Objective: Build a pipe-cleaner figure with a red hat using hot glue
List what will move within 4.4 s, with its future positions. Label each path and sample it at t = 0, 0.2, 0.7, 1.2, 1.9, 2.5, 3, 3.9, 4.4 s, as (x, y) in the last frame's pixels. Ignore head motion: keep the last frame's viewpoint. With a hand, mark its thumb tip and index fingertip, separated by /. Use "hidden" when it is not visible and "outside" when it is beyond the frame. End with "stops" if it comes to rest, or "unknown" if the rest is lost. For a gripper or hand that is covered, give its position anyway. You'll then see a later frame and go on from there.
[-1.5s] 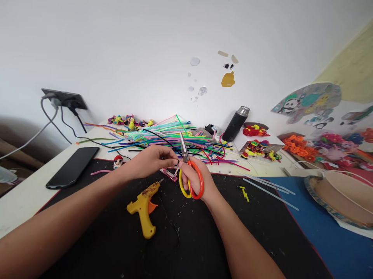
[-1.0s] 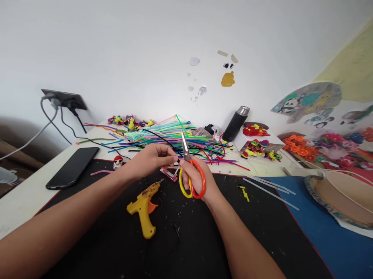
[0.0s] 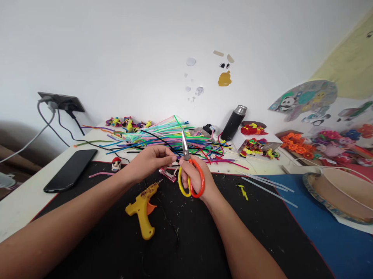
scissors with red and yellow handles: (188, 166) (188, 166) (187, 166) (187, 166) (186, 167) (185, 169) (186, 167) (190, 164) (205, 187)
short black pipe-cleaner piece: (177, 159) (177, 160) (177, 159) (176, 159) (176, 161) (174, 162) (174, 161) (167, 156) (161, 154)
left hand: (183, 160)/(174, 162) (182, 161)/(175, 163) (181, 159)/(175, 163) (177, 155)/(171, 162) (178, 159)/(172, 166) (177, 164)/(170, 168) (176, 163)/(170, 168) (170, 159)/(162, 163) (162, 156)/(157, 160)
right hand: (178, 159)/(180, 164) (177, 161)/(181, 165) (178, 160)/(180, 165) (179, 160)/(181, 166) (176, 162)/(179, 167) (174, 164)/(176, 168) (176, 162)/(178, 168) (181, 156)/(183, 164) (190, 181)/(200, 189)

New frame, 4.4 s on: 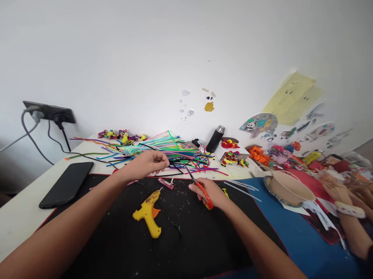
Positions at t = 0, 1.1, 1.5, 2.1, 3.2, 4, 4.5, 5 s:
pink lighter: (166, 183) (162, 182) (169, 182) (164, 180) (174, 170) (163, 174) (160, 176) (161, 176)
short black pipe-cleaner piece: (170, 164) (166, 161) (167, 162) (167, 160) (165, 158) (159, 166) (155, 166) (158, 168)
left hand: (172, 165)/(166, 168) (165, 162)/(162, 166) (167, 163)/(163, 166) (169, 160)/(163, 162) (167, 156)/(162, 161) (155, 167)/(152, 169) (154, 167)/(151, 169) (155, 171)/(154, 173)
right hand: (188, 185)/(196, 192) (164, 185)/(168, 183) (168, 188)/(172, 189) (158, 176)/(156, 178) (175, 158)/(165, 173) (161, 172)/(160, 182) (158, 173)/(163, 187) (157, 175)/(166, 185)

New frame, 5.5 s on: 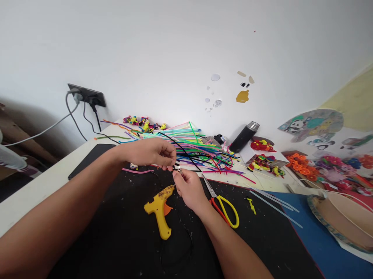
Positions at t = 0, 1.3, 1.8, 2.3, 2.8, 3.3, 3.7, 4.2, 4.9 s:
pink lighter: (177, 171) (176, 172) (176, 172) (175, 172) (178, 170) (187, 165) (183, 167) (181, 168) (177, 170)
right hand: (173, 172)/(181, 183) (173, 172)/(179, 183) (172, 172)/(180, 184) (172, 173)/(179, 184) (176, 167)/(182, 180) (187, 160)/(185, 171) (183, 162)/(182, 172) (181, 164)/(179, 175) (174, 170)/(182, 184)

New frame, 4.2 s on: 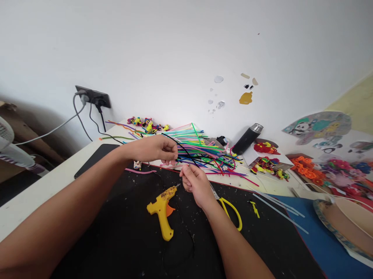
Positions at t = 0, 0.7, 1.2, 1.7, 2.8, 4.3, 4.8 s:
pink lighter: (184, 169) (180, 171) (180, 171) (180, 171) (191, 165) (186, 167) (184, 169)
left hand: (175, 160)/(173, 163) (177, 165)/(174, 167) (178, 166)/(174, 169) (177, 168)/(174, 169) (178, 160)/(174, 163) (179, 164)/(174, 165) (179, 165)/(175, 167)
right hand: (184, 165)/(182, 176) (177, 171)/(185, 185) (176, 173)/(184, 184) (177, 173)/(184, 184) (187, 162)/(190, 170) (190, 161)/(183, 173) (184, 166)/(186, 181)

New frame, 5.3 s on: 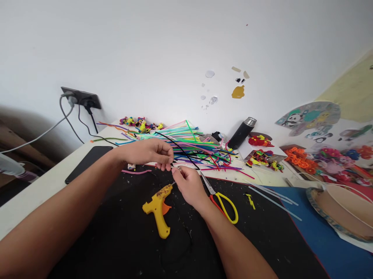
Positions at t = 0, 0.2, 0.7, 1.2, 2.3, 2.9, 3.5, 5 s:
pink lighter: (175, 168) (175, 168) (176, 169) (176, 167) (182, 163) stops
right hand: (172, 169)/(180, 181) (172, 171)/(180, 181) (173, 171)/(178, 181) (174, 165)/(179, 177) (179, 160)/(184, 168) stops

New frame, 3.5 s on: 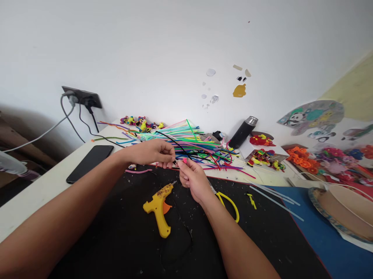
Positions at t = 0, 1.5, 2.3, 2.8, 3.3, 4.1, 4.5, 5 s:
left hand: (175, 163)/(171, 165) (174, 164)/(171, 166) (181, 163)/(179, 161) (180, 161)/(175, 163) (176, 163)/(172, 163) (161, 170)/(162, 170) (174, 161)/(174, 162) (181, 163)/(179, 161)

